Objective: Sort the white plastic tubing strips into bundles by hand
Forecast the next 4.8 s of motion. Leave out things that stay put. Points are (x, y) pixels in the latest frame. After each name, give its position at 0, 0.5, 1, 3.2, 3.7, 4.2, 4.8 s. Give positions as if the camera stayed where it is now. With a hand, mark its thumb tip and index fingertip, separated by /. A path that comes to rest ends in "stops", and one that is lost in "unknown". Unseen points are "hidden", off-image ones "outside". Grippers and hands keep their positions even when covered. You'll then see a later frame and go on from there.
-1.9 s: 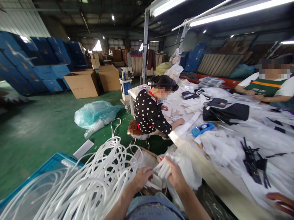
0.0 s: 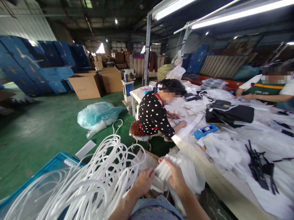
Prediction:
bundle of short white tubing strips: (164, 169) (167, 172) (156, 169) (157, 172) (156, 172) (147, 168) (151, 170)
long white plastic tubing: (105, 180) (103, 180) hidden (98, 182) (97, 183) (93, 186) (96, 182)
left hand: (154, 173)/(152, 178) (139, 156)/(146, 162) unknown
right hand: (163, 158)/(164, 159) (166, 161)/(166, 162) (148, 168)/(150, 171) (157, 162)/(158, 161) (151, 167)/(153, 166) (141, 171)/(142, 166) (148, 163)/(150, 161)

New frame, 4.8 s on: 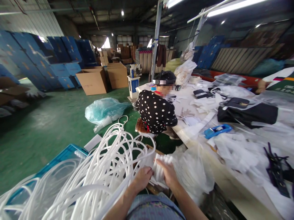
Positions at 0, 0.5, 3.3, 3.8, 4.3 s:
long white plastic tubing: (106, 174) (106, 176) (169, 136) stops
right hand: (156, 160)/(159, 158) (162, 159)/(162, 160) (202, 155)/(202, 157) (208, 167)/(208, 167) (210, 176)/(207, 176)

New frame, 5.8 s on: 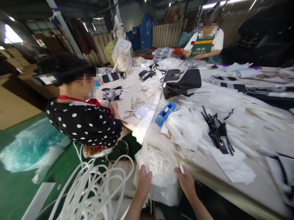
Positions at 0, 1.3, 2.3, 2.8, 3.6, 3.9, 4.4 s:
long white plastic tubing: (94, 193) (94, 193) outside outside outside outside outside
translucent white plastic bag: (158, 170) (158, 180) stops
left hand: (148, 173)/(148, 169) (134, 197)/(136, 188) outside outside outside outside outside
right hand: (177, 169)/(178, 172) (183, 173)/(183, 176) outside outside outside outside outside

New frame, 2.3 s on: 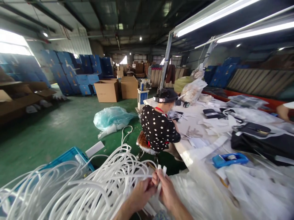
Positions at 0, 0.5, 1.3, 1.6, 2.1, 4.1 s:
long white plastic tubing: (106, 183) (116, 173) (108, 187) (107, 186) (105, 188) (103, 185)
bundle of short white tubing strips: (161, 177) (162, 174) (169, 185) (166, 184) (150, 182) (154, 190)
left hand: (156, 190)/(157, 188) (160, 188)/(159, 189) (158, 193)/(156, 200) (150, 178)/(147, 186) (144, 168)/(150, 168) (144, 184)/(150, 180)
right hand: (158, 168)/(156, 174) (160, 162)/(158, 173) (171, 166)/(170, 175) (172, 167)/(171, 177) (145, 179)/(144, 180) (152, 177)/(150, 178)

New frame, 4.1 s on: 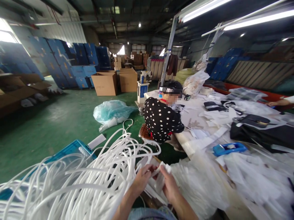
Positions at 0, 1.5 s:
bundle of short white tubing strips: (162, 176) (149, 171)
left hand: (152, 172)/(157, 168) (142, 161)/(147, 160)
right hand: (160, 165)/(156, 166) (143, 170)/(144, 176)

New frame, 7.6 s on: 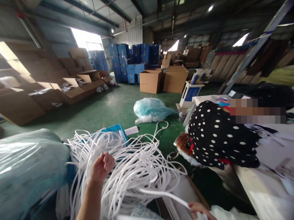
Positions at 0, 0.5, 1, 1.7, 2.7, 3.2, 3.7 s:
long white plastic tubing: (129, 171) (132, 166) (139, 159) (158, 163) (160, 176) (163, 178) (168, 185)
left hand: (112, 152)/(112, 162) (144, 154)/(143, 155) (165, 139)/(167, 143) (221, 204)/(211, 201) outside outside outside

